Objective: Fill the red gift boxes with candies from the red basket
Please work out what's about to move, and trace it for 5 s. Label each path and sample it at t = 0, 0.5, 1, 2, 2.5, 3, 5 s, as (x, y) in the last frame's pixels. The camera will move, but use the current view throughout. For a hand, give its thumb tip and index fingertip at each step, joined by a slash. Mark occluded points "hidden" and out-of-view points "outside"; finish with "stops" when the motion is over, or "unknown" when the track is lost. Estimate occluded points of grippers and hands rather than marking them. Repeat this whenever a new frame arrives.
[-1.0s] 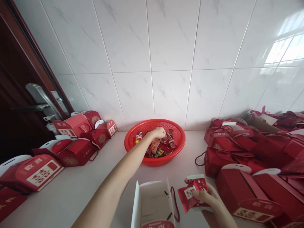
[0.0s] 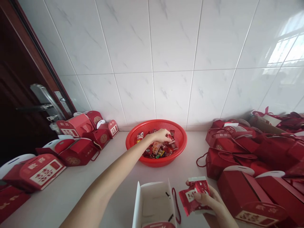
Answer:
red gift box with cord handle: (155, 207) (155, 207) (155, 207) (155, 207) (155, 207) (155, 207) (162, 207)
red candy packet with white label: (190, 199) (190, 200) (192, 201) (190, 202) (192, 198) (193, 183) (177, 199)
red snack packet with white edges: (200, 186) (199, 187) (201, 188) (200, 189) (202, 187) (207, 183) (189, 181)
small orange-red wrapped candy: hidden hidden hidden hidden (168, 131) (163, 156) (152, 192)
left hand: (172, 143)/(168, 142) (168, 146)/(169, 147) (170, 154)/(170, 150) unknown
right hand: (194, 189)/(189, 182) (193, 191)/(188, 184) (195, 192)/(189, 184) (193, 193)/(187, 185) (194, 189)/(190, 182) (199, 183)/(194, 176) (181, 202)/(175, 193)

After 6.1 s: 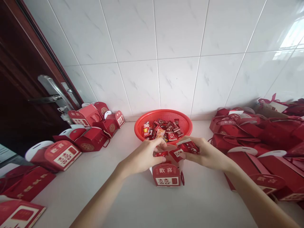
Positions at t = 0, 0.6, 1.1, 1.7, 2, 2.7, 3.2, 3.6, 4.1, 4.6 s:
red snack packet with white edges: hidden (188, 147) (189, 144) (191, 142) (188, 143) (172, 143) (165, 153) (165, 158) (167, 165) (168, 173)
left hand: (165, 158)/(167, 150) (164, 153)/(171, 158) (169, 149)/(171, 152) (162, 154)/(164, 162) (168, 149)/(171, 149) (165, 141)/(156, 154) (159, 148)/(152, 159) (161, 152)/(161, 156) (162, 161)/(167, 145) (167, 176)/(169, 142)

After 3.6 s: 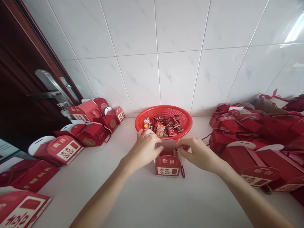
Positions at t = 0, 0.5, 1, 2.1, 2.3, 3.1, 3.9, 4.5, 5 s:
red gift box with cord handle: (168, 160) (168, 159) (170, 160) (171, 164) (171, 167) (177, 160) (170, 170) stops
red snack packet with white edges: (166, 152) (167, 159) (168, 166) (168, 166) (168, 166) (168, 166) (168, 166) hidden hidden
left hand: (162, 146)/(162, 150) (162, 155)/(167, 140) (168, 169)/(169, 137) (169, 172)/(165, 145) (167, 173)/(163, 147) (157, 165)/(157, 143) (157, 161)/(165, 153) (161, 159)/(163, 146) (164, 161)/(162, 145)
right hand: (182, 149)/(177, 156) (180, 148)/(177, 152) (179, 152)/(174, 150) (178, 185)/(176, 146) (177, 183)/(175, 149) (179, 181)/(177, 149) (176, 187)/(172, 151) (182, 174)/(176, 160) (186, 169)/(182, 170)

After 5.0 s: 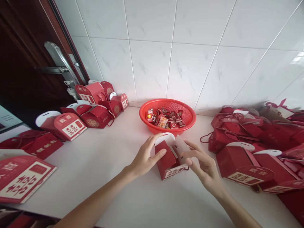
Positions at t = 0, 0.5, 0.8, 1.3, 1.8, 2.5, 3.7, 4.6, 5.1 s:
left hand: (165, 149)/(165, 134) (166, 151)/(167, 135) (167, 151)/(166, 135) (165, 151)/(164, 135) (165, 151)/(164, 135) (166, 151)/(166, 142) (169, 158)/(170, 150) (163, 152)/(166, 146) (165, 152)/(167, 145)
right hand: (186, 158)/(182, 159) (184, 164)/(179, 158) (184, 164)/(178, 159) (184, 165)/(178, 160) (184, 165)/(177, 162) (185, 164)/(177, 164) (180, 154)/(178, 151) (184, 158)/(191, 164) (190, 150)/(189, 147)

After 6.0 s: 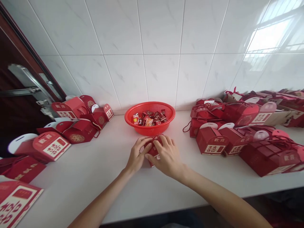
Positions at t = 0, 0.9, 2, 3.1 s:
red gift box with cord handle: (154, 151) (166, 153) (295, 154) hidden
left hand: (151, 143)/(153, 139) (150, 145)/(155, 139) (155, 149)/(159, 146) (156, 150)/(160, 148)
right hand: (147, 154)/(152, 147) (167, 156)/(165, 141) (248, 169)/(284, 166) (214, 171)/(218, 180)

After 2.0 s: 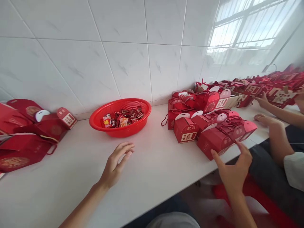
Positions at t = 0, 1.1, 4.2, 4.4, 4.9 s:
red gift box with cord handle: hidden hidden (121, 150) (137, 150) (134, 152)
left hand: (130, 152)/(135, 147) (131, 153)/(136, 149) (104, 166)/(122, 165) (129, 161)/(142, 162) (138, 163)/(144, 163)
right hand: (214, 149)/(236, 141) (189, 158)/(193, 164) unknown

